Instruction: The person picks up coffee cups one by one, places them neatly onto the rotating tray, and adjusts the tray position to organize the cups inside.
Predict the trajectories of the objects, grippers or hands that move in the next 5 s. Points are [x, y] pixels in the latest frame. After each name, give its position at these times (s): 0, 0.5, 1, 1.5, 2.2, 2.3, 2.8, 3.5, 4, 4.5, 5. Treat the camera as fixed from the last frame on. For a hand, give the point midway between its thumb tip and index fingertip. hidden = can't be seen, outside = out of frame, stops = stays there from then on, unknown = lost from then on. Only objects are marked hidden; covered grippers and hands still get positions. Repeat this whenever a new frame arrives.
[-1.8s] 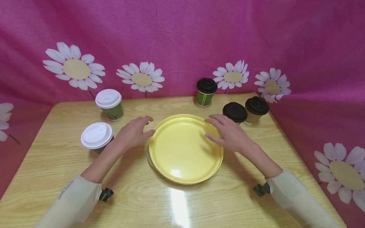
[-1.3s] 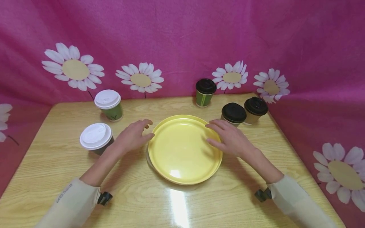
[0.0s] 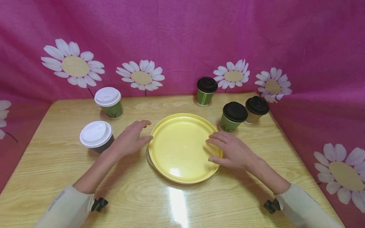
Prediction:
left hand: [155, 129] [154, 131] [151, 132] [148, 135] [139, 138] [137, 139] [126, 141] [101, 140] [87, 140] [85, 144] [90, 146]
right hand: [209, 149] [210, 155] [210, 160] [210, 165] stops

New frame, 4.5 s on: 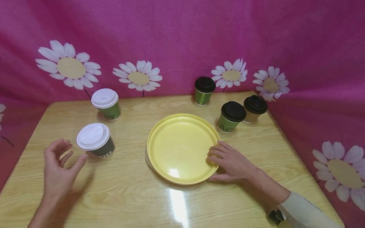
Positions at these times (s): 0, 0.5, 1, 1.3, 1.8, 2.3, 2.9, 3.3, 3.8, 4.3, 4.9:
left hand: [82, 147] [87, 148] [91, 147] [93, 146] [94, 146] [97, 146] [99, 143] [102, 141] [103, 140] [104, 140] [107, 139]

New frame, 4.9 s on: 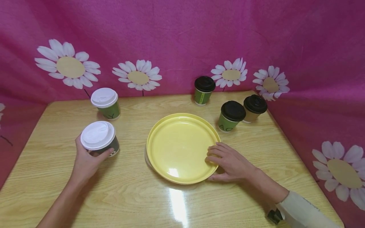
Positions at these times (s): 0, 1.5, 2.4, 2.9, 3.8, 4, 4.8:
dark coffee cup with white lid: [100, 140] [122, 140] [144, 143] [157, 146] [168, 153] [170, 156] [173, 160]
left hand: [107, 139] [128, 140] [148, 142] [160, 145] [170, 153] [172, 155] [174, 159]

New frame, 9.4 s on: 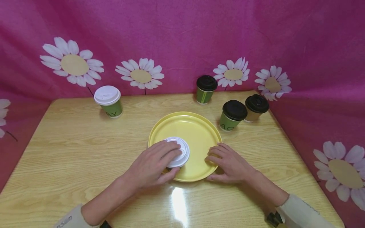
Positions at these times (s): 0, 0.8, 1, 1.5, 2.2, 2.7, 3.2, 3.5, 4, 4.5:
dark coffee cup with white lid: [174, 155] [172, 154] [172, 153] [170, 152] [168, 150] [167, 147] [166, 146] [165, 145] [165, 143] [163, 141]
left hand: [183, 158] [181, 158] [180, 157] [179, 156] [176, 154] [175, 152] [174, 149] [173, 148] [172, 146] [170, 143]
right hand: [208, 167] [206, 169] [206, 169] [205, 170] [201, 174] [198, 176] [196, 177] [195, 178] [193, 178] [191, 179]

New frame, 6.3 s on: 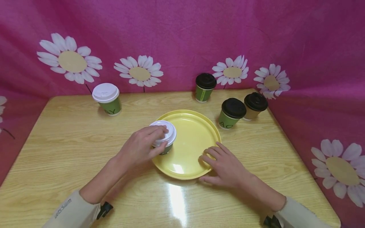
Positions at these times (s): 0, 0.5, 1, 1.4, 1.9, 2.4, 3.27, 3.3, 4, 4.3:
left hand: [169, 139] [169, 139] [169, 140] [169, 138] [170, 136] [153, 120] [120, 110] [120, 110] [114, 110] [112, 109]

